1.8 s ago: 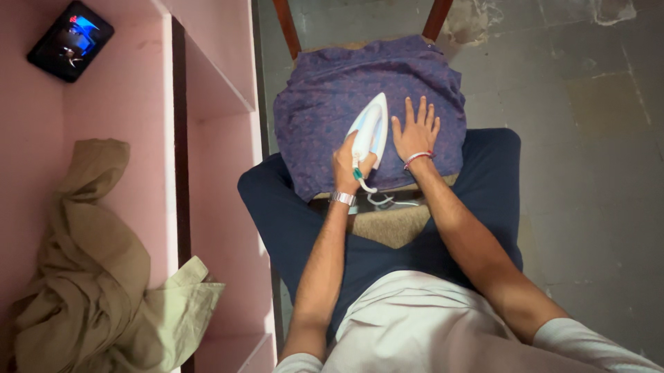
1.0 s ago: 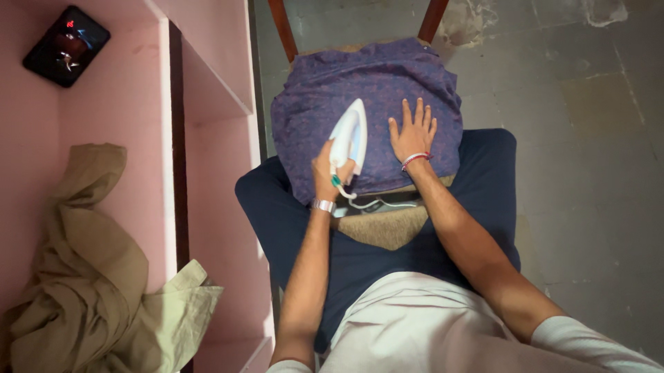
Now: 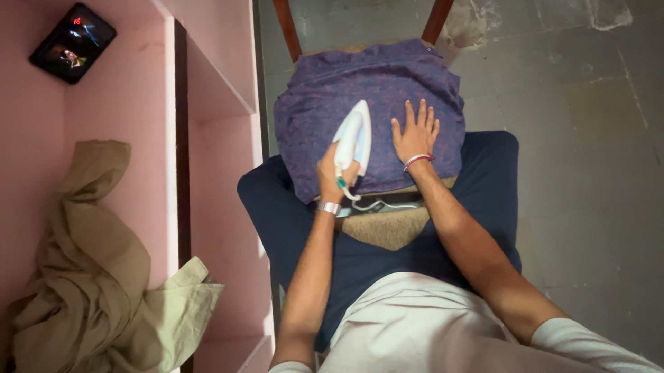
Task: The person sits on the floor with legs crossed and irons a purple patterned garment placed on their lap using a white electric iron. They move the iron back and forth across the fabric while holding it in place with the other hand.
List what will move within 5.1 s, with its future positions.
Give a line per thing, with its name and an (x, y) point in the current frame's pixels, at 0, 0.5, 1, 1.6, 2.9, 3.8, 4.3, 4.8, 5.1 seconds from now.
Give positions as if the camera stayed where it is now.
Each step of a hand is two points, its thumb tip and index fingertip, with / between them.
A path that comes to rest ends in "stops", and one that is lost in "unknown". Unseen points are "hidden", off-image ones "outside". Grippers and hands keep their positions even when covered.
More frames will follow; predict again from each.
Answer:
white and blue electric iron: (353, 139) (330, 126) (355, 141) (331, 122) (331, 125) (355, 125) (315, 128) (372, 134) (362, 125)
left hand: (355, 161)/(341, 141) (329, 142)/(320, 128) (354, 163)/(344, 142) (330, 137)/(322, 126) (332, 135)/(322, 130) (359, 139)/(347, 128) (315, 136)/(305, 129) (374, 149)/(362, 134) (365, 140)/(354, 127)

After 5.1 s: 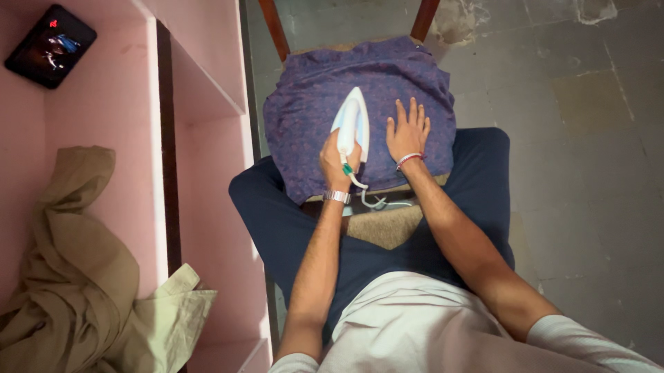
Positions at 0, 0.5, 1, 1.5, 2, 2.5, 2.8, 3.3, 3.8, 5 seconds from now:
white and blue electric iron: (352, 125) (308, 131) (357, 133) (323, 124) (345, 133) (332, 120) (308, 130) (336, 119) (371, 113) (362, 115)
left hand: (354, 141)/(343, 127) (310, 138)/(301, 134) (359, 151)/(347, 134) (323, 134)/(313, 127) (346, 151)/(336, 135) (333, 133)/(322, 125) (307, 140)/(298, 132) (339, 134)/(329, 123) (376, 127)/(365, 115) (368, 127)/(357, 118)

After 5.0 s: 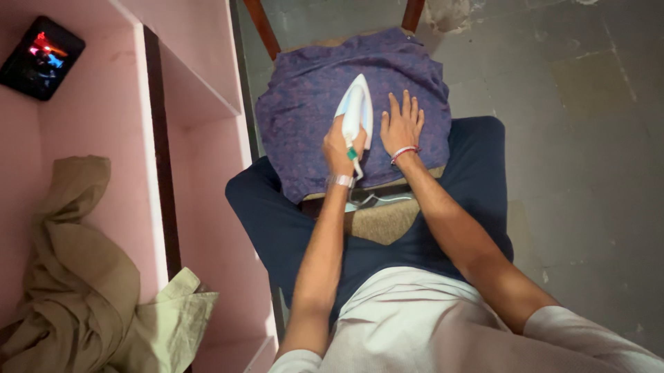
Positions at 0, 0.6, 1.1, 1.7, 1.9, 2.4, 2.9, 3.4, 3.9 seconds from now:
white and blue electric iron: (355, 112) (360, 104) (316, 116) (367, 121) (373, 123) (371, 125) (384, 108) (360, 128) (361, 130)
left hand: (361, 124)/(350, 115) (367, 118)/(354, 106) (320, 131)/(308, 123) (388, 148)/(365, 118) (394, 163)/(370, 117) (370, 174)/(341, 124) (337, 142)/(316, 120) (322, 135)/(313, 121) (317, 136)/(302, 122)
right hand: (385, 115)/(393, 94) (389, 116)/(392, 96) (388, 114)/(391, 94) (390, 115)/(389, 99) (387, 102)/(386, 96) (370, 125)/(379, 93) (387, 100)/(397, 76) (361, 129)/(362, 97) (366, 131)/(366, 101)

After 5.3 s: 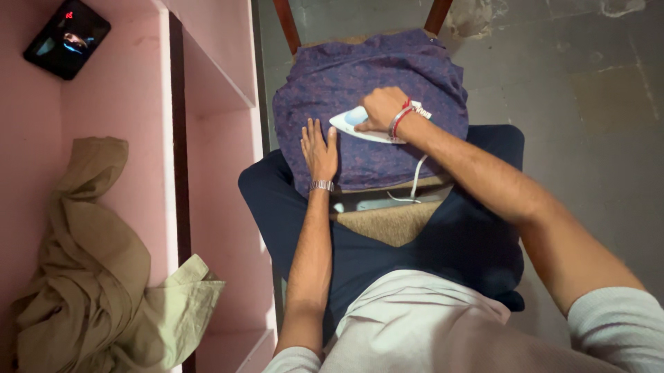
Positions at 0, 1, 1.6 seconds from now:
white and blue electric iron: (376, 122) (387, 134) (406, 119)
right hand: (357, 131)/(370, 113) (367, 141)/(383, 123) (385, 121)/(410, 106)

